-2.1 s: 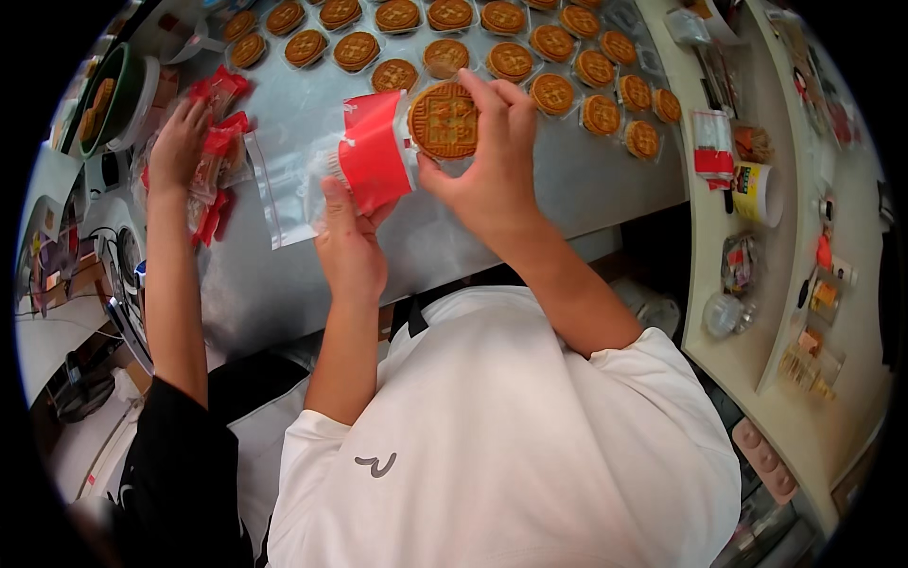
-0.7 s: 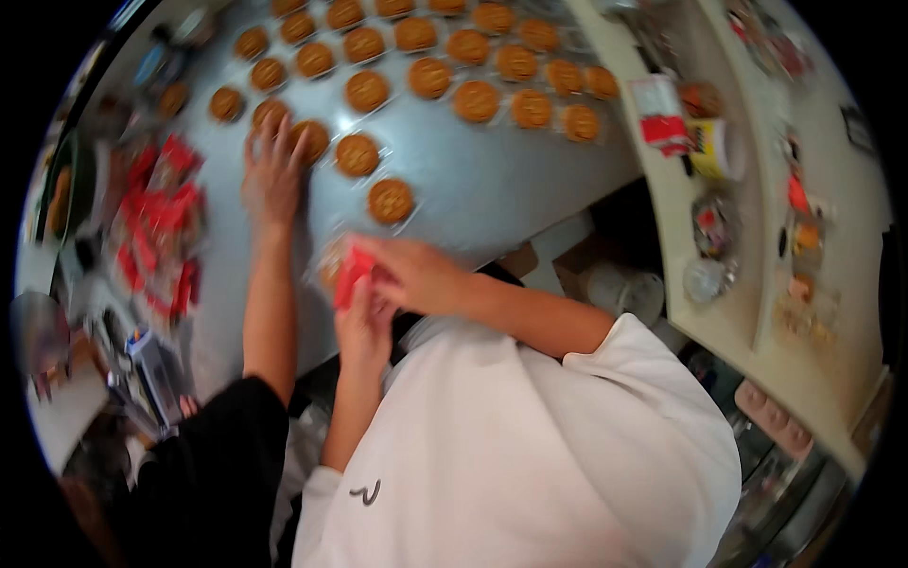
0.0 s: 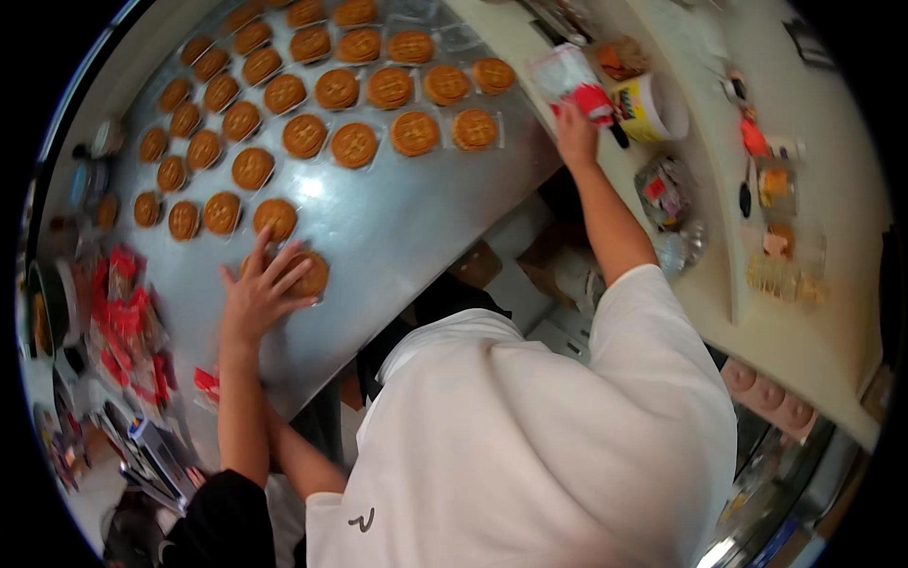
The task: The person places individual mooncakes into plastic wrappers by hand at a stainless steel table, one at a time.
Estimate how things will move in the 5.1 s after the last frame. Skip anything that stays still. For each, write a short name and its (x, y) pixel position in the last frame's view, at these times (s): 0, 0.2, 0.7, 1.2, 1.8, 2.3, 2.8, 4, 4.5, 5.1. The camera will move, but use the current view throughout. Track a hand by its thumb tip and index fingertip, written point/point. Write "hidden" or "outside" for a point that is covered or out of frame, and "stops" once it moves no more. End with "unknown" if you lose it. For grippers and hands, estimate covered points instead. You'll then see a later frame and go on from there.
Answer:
golden mooncake in clear tray: (306, 273) (306, 273) (306, 273) (377, 194) (391, 211) (388, 185) (332, 271) (200, 387) stops
red and clear plastic wrapper: (570, 85) (584, 92) (315, 286) (252, 277) (269, 251) (293, 232) (252, 232) (200, 388) stops
golden mooncake in clear tray: hidden hidden (262, 269) (262, 269) (262, 269) (262, 269) (262, 269) (262, 269) (262, 269) (259, 324)
red and clear plastic wrapper: hidden hidden hidden hidden hidden hidden hidden (584, 97) (246, 314) (214, 303)
left hand: (241, 270)/(278, 232) (254, 213)/(314, 186) (318, 317)/(327, 296) (247, 304)/(261, 282) (260, 280)/(276, 258) (282, 259)/(305, 241) (257, 279)/(283, 250) (239, 360)/(252, 351) (254, 329)/(261, 310) (214, 322)/(229, 299)
right hand: (561, 108)/(563, 104) (610, 103)/(613, 99) (377, 316)/(351, 271) (383, 222)/(374, 170) (389, 238)/(387, 181) (373, 226)/(401, 137) (346, 325)/(307, 233) (588, 112)/(592, 111) (352, 301)/(344, 247) (298, 338)/(280, 274)

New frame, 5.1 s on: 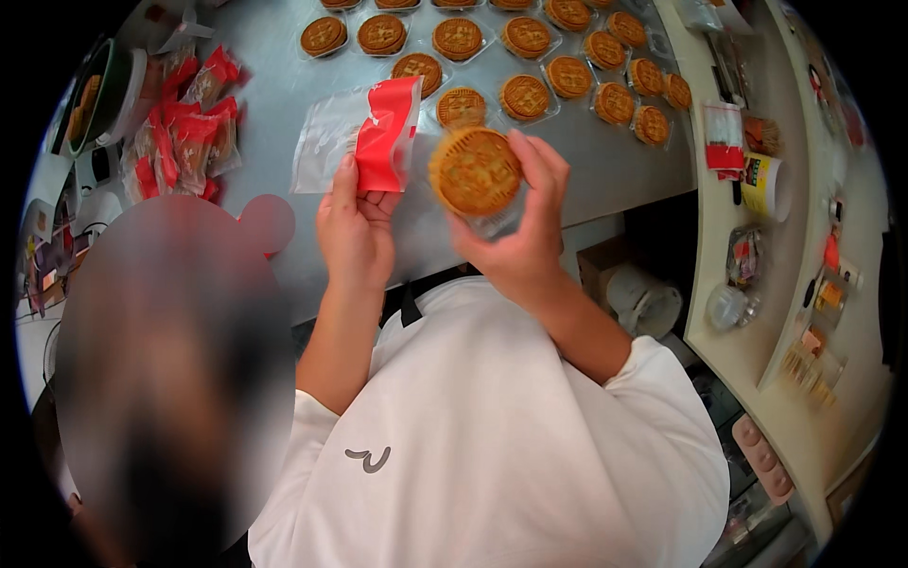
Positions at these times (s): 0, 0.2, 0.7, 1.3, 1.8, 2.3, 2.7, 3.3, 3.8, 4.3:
golden mooncake in clear tray: (475, 172) (482, 143) (523, 142) (489, 146) (394, 190) (242, 227) (225, 239) stops
red and clear plastic wrapper: (357, 138) (367, 131) (347, 132) (352, 131) (363, 156) (242, 224) (223, 240) stops
golden mooncake in clear tray: (324, 35) (324, 35) (324, 35) (324, 35) (324, 35) (324, 35) (324, 35) (324, 35) (322, 54) (313, 96)
red and clear plastic wrapper: hidden hidden hidden hidden hidden hidden (721, 134) (279, 192) (211, 215) (196, 211)
left hand: (342, 160)/(369, 145) (350, 154)/(379, 143) (334, 157)/(359, 144) (348, 157)/(366, 139) (366, 175)/(380, 150) (241, 223)/(249, 207) (297, 223)/(314, 224) (292, 208)/(301, 190) (215, 234)/(229, 213) (207, 223)/(218, 195)
right hand: (459, 215)/(515, 136) (461, 181)/(519, 108) (490, 182)/(558, 107) (468, 190)/(525, 104) (434, 205)/(459, 109) (661, 122)/(679, 112) (703, 153)/(707, 147) (354, 165)/(333, 114) (344, 70)/(301, 38) (336, 114)/(310, 64)

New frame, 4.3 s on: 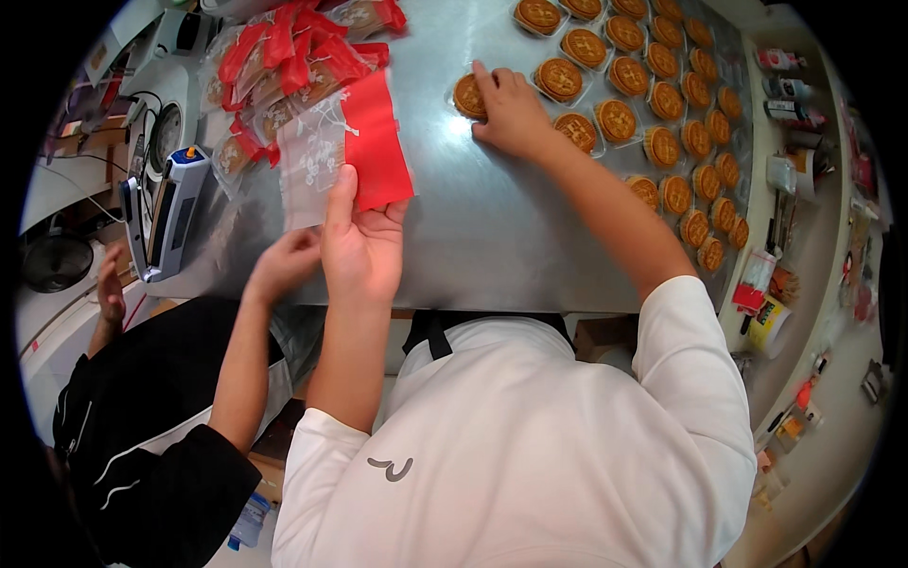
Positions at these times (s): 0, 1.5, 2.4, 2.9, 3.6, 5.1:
golden mooncake in clear tray: (474, 97) (414, 176) (405, 221) hidden hidden hidden
red and clear plastic wrapper: (345, 152) (389, 167) (323, 220) (323, 220) hidden hidden
golden mooncake in clear tray: (558, 80) (558, 80) (558, 80) (555, 79) (556, 98) (305, 210)
red and clear plastic wrapper: hidden hidden (738, 233) (387, 147) (414, 120) (307, 208)
left hand: (337, 169)/(358, 145) (369, 188)/(373, 163) (589, 235)/(589, 222) (367, 176)/(389, 162) (375, 157)/(401, 139) (293, 193)/(314, 179)
right hand: (476, 122)/(479, 62) (600, 230)/(628, 189) (680, 250)/(687, 239) (537, 102)/(565, 62) (531, 132)/(576, 51) (725, 284)/(741, 283)

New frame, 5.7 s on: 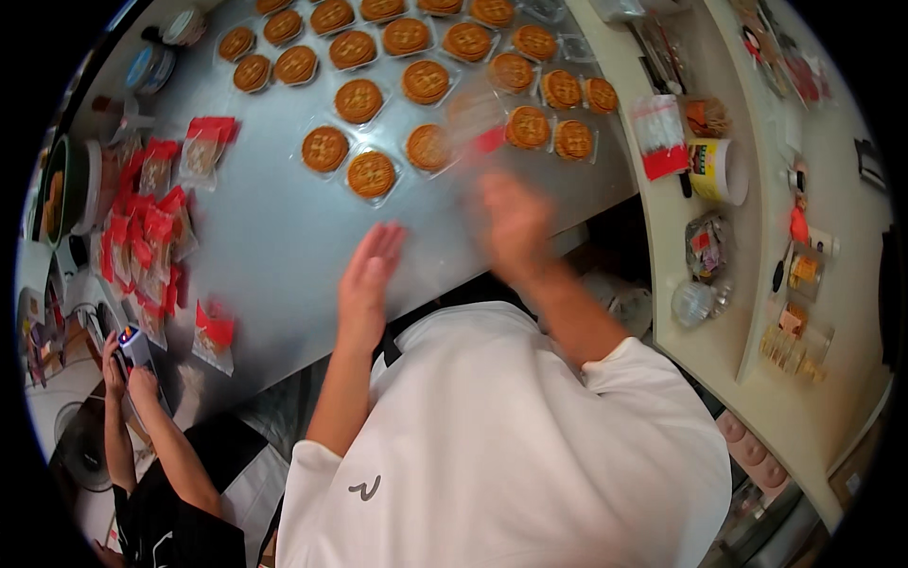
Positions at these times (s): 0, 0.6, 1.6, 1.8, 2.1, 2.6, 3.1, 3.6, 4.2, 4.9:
golden mooncake in clear tray: (370, 173) (367, 189) (341, 237) (352, 236) (365, 234) (320, 272) (320, 272) (346, 235) (286, 270) (253, 261)
red and clear plastic wrapper: (477, 121) (230, 274) (244, 239) (235, 241) (239, 255) (238, 261) (241, 258) (230, 258) (244, 247) (262, 248)
left hand: (362, 255)/(374, 235) (233, 284)/(237, 270) (237, 262)/(262, 237) (244, 262)/(259, 232) (236, 268)/(252, 240) (233, 280)/(258, 249) (232, 277)/(256, 248) (216, 285)/(234, 253) (250, 268)/(272, 239) (281, 270)/(290, 243)
right hand: (491, 192)/(491, 177) (374, 218)/(368, 163) (350, 271)/(341, 194) (361, 270)/(358, 192) (371, 260)/(362, 207) (288, 260)/(279, 249) (343, 250)/(358, 191) (358, 243)/(363, 183) (327, 259)/(308, 174) (309, 273)/(287, 222)

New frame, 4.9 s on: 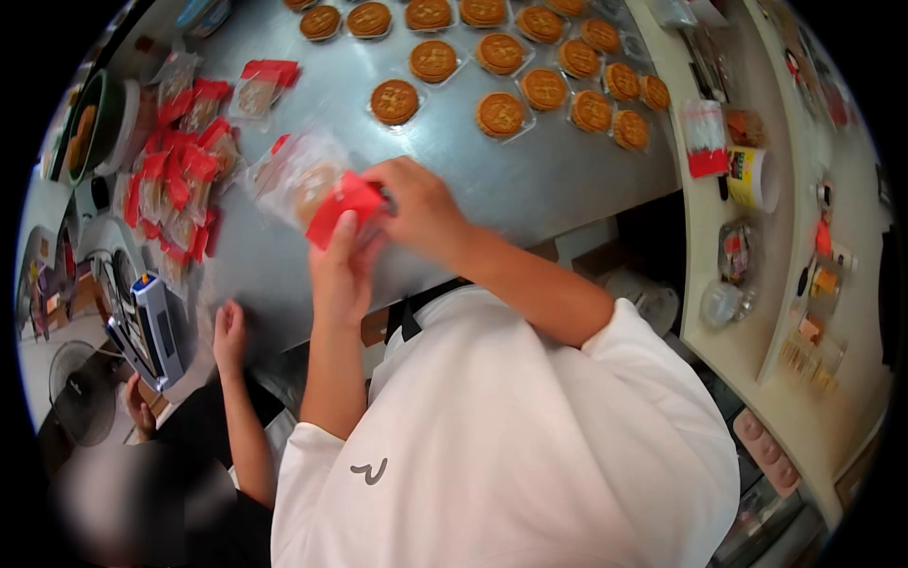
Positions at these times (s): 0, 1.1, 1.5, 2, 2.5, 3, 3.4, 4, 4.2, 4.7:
golden mooncake in clear tray: (394, 101) (394, 101) (394, 101) (394, 101) (362, 112) (336, 161) (392, 121) (368, 197) (324, 229) (248, 249)
red and clear plastic wrapper: hidden (701, 135) (531, 102) (260, 213) (242, 218) (263, 194) (284, 173) (304, 190) (282, 185) (254, 245)
left hand: (343, 214)/(349, 191) (417, 217)/(430, 217) (415, 207)/(432, 191) (256, 238)/(267, 220) (232, 246)/(244, 223) (249, 225)/(266, 202) (277, 200)/(300, 177) (314, 200)/(325, 172) (271, 215)/(299, 185) (258, 259)/(258, 234)
right hand: (368, 223)/(353, 167) (686, 150)/(690, 157) (542, 157)/(535, 145) (382, 145)/(416, 90) (375, 141)/(378, 82) (345, 201)/(346, 106) (390, 159)/(407, 73) (376, 242)/(361, 118) (350, 259)/(315, 168) (398, 196)/(388, 143)

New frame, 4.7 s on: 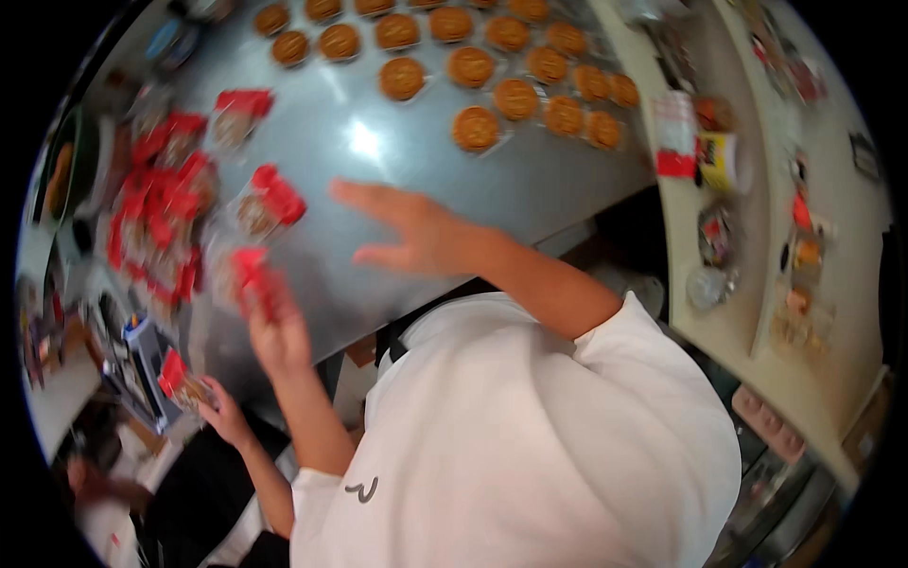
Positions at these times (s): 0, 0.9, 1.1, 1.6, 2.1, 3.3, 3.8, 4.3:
golden mooncake in clear tray: (236, 281) (213, 252) stops
red and clear plastic wrapper: (241, 277) (211, 247) stops
golden mooncake in clear tray: (402, 78) (402, 78) (402, 78) (402, 78) (352, 105) (358, 243) (248, 293) (228, 328)
red and clear plastic wrapper: hidden (679, 134) (678, 129) (261, 231) (229, 233) (277, 220) (250, 289) (229, 325)
left hand: (247, 292)/(244, 266) (360, 255)/(374, 255) (374, 250)/(384, 241) (284, 244)/(287, 228) (247, 249)/(261, 225) (297, 236)/(310, 199) (263, 292)/(261, 273) (286, 278)/(306, 273)
right hand: (387, 220)/(372, 166) (681, 146)/(681, 147) (699, 130)/(696, 129) (390, 102)/(414, 46) (353, 132)/(367, 77) (380, 277)/(356, 166) (403, 215)/(390, 158) (648, 155)/(655, 145)

